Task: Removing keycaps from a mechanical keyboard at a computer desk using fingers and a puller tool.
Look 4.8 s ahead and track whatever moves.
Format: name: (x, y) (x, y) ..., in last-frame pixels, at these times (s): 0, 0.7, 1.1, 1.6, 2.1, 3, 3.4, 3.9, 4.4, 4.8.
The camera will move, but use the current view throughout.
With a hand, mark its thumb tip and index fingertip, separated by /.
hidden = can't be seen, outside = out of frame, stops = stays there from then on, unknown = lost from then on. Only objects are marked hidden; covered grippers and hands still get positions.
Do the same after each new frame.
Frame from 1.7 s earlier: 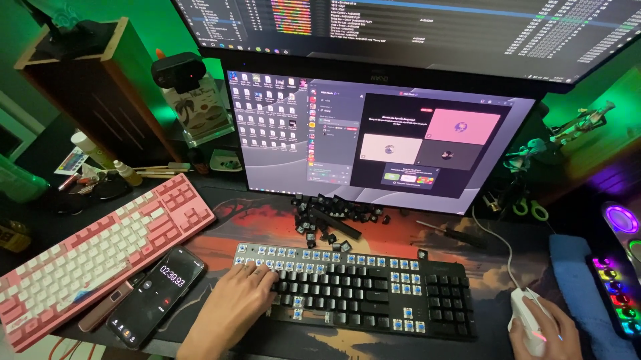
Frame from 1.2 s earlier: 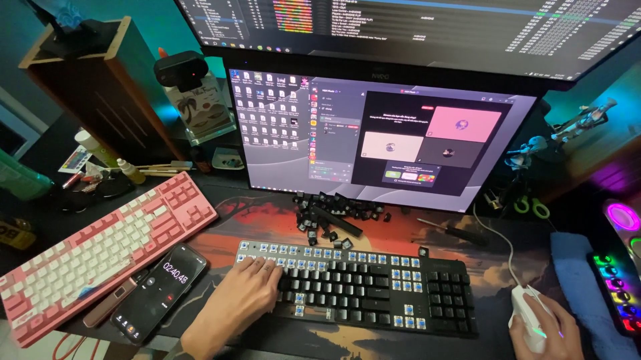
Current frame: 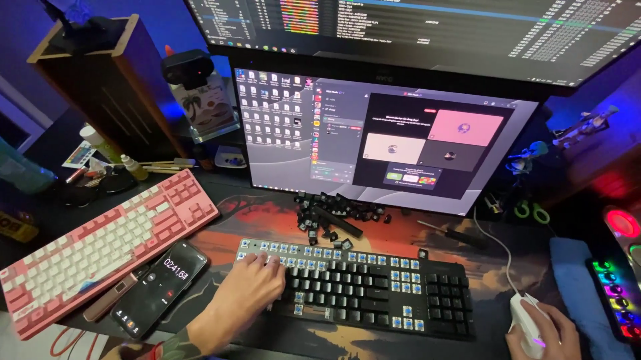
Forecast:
white wired mouse: (527, 323) (527, 322) (528, 324) (530, 324) (537, 323) (536, 323) (536, 323) (536, 322) (537, 323) (542, 323)
left hand: (261, 282)/(274, 270) (264, 271)/(275, 260) (272, 273)/(270, 254) (286, 252)/(314, 234) (266, 279)/(287, 262) (256, 263)/(263, 255) (270, 252)/(305, 224) (256, 278)/(284, 264) (249, 286)/(271, 260) (254, 279)/(270, 265)
right hand: (516, 326)/(520, 300) (522, 328)/(524, 302) (522, 328)/(524, 304) (524, 322)/(527, 300) (528, 326)/(535, 304) (528, 327)/(536, 304) (528, 325)/(534, 303) (529, 327)/(534, 302) (527, 328)/(536, 303) (534, 325)/(541, 302)

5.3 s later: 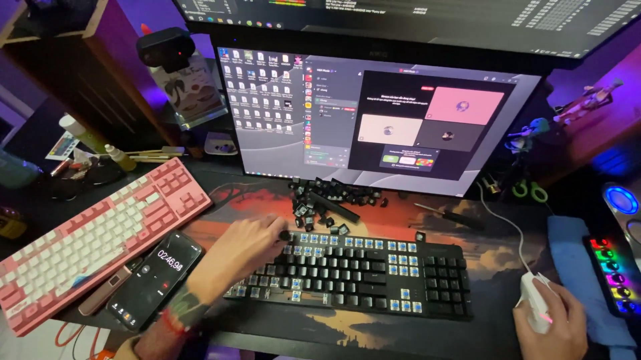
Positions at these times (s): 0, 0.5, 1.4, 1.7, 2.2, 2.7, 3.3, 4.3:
left hand: (281, 244)/(275, 232) (291, 272)/(288, 253) (281, 271)/(279, 254) (291, 267)/(276, 256) (292, 256)/(279, 250) (304, 265)/(302, 243) (278, 273)/(277, 267) (273, 267)/(277, 263)

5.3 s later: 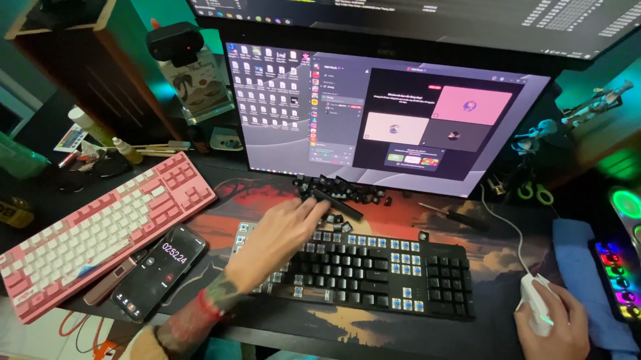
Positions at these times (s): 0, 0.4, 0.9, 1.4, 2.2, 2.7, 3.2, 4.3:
small black keycap: (424, 236) (424, 236) (424, 236) (424, 236) (424, 236) (424, 236) (419, 222) (405, 209)
left hand: (288, 227)/(320, 203) (294, 286)/(296, 259) (293, 282)/(291, 269) (291, 269)/(289, 261) (312, 312)/(314, 229) (311, 314)/(318, 229) (349, 263)/(347, 222) (319, 240)/(312, 236)
right hand: (530, 306)/(535, 283) (530, 306)/(535, 284) (530, 306)/(536, 285) (512, 291)/(518, 275) (320, 244)/(326, 238) (318, 236)/(328, 239) (409, 228)/(421, 220) (403, 215)/(400, 210)

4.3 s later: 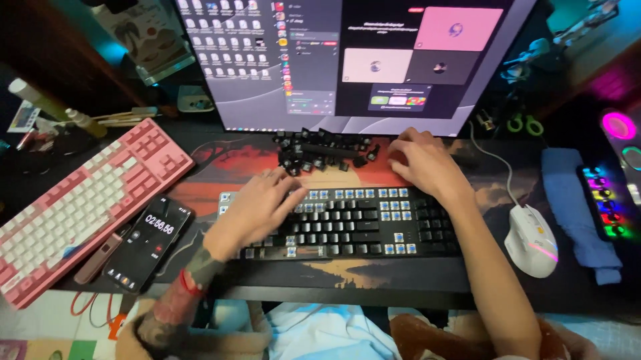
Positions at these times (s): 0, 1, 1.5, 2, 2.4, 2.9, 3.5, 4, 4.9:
pile of loose black keycaps: (322, 152) (322, 152) (304, 150) (320, 148) stops
left hand: (306, 194)/(300, 191) (294, 266)/(281, 189) (292, 267)/(281, 190) (294, 266)/(284, 189) (295, 266)/(285, 189) (295, 265)/(285, 189) (295, 266)/(283, 190) (288, 268)/(267, 186) (281, 258)/(267, 189)
right hand: (392, 161)/(389, 156) (307, 202)/(322, 194) (317, 160)/(331, 133) (324, 192)/(337, 186) (326, 193)/(340, 198) (324, 197)/(337, 200) (323, 177)/(338, 181) (296, 183)/(292, 172) (293, 243)/(275, 238)

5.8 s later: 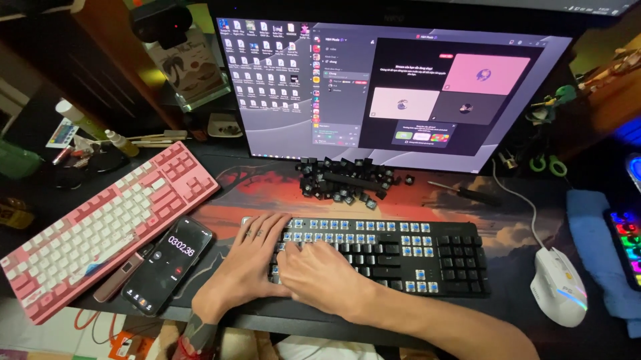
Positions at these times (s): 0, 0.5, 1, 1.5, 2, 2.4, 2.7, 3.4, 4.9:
left hand: (299, 293)/(290, 217) (303, 296)/(292, 216) (304, 295)/(291, 217) (302, 293)/(291, 218) (303, 295)/(291, 217) (303, 297)/(293, 216) (303, 297)/(292, 217) (303, 296)/(291, 217) (307, 265)/(314, 237)
right hand: (294, 282)/(298, 263) (323, 222)/(322, 209) (309, 261)/(302, 246) (315, 275)/(306, 262) (305, 252)/(307, 240) (322, 217)/(325, 203) (303, 249)/(311, 240) (324, 218)/(313, 213) unknown

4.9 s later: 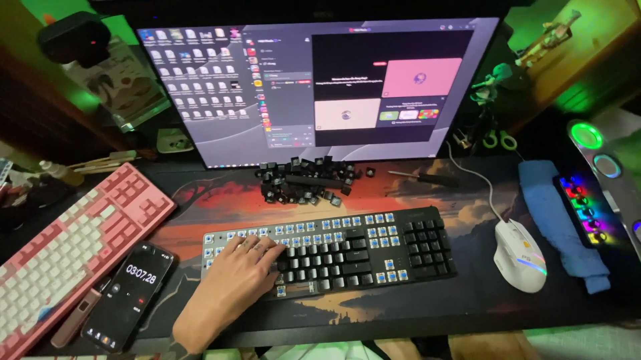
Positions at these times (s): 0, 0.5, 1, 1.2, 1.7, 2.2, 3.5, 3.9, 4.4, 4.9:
left hand: (278, 275)/(282, 245) (272, 272)/(285, 250) (268, 275)/(283, 255) (273, 276)/(282, 257) (279, 270)/(281, 261) (285, 279)/(281, 259) (287, 290)/(282, 272) (285, 280)/(285, 274) (286, 280)/(289, 270) (292, 282)/(293, 272)

